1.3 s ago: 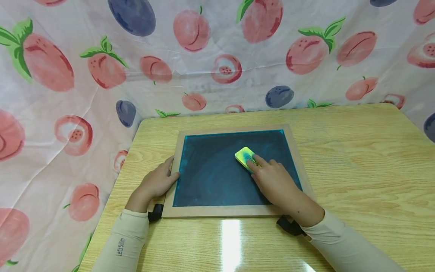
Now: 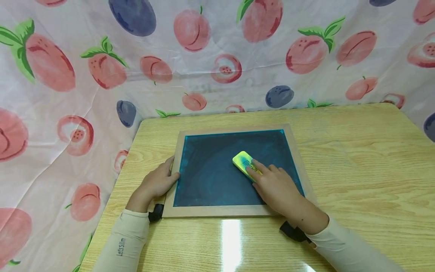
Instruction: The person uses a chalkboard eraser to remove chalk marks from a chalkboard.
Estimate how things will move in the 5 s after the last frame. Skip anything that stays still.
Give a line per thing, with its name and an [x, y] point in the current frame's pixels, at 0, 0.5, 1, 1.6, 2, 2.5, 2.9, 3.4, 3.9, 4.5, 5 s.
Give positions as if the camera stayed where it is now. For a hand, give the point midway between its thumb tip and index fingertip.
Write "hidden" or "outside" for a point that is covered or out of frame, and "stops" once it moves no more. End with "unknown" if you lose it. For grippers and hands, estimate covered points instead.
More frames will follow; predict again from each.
yellow-green chalkboard eraser: [247, 165] [273, 155] [255, 162] [226, 187] [252, 169] [273, 161] [273, 160] [289, 152] [307, 144] [319, 145] [315, 147]
right hand: [250, 177] [273, 167] [257, 175] [233, 196] [255, 181] [276, 174] [276, 171] [293, 157] [312, 148] [324, 145] [317, 155]

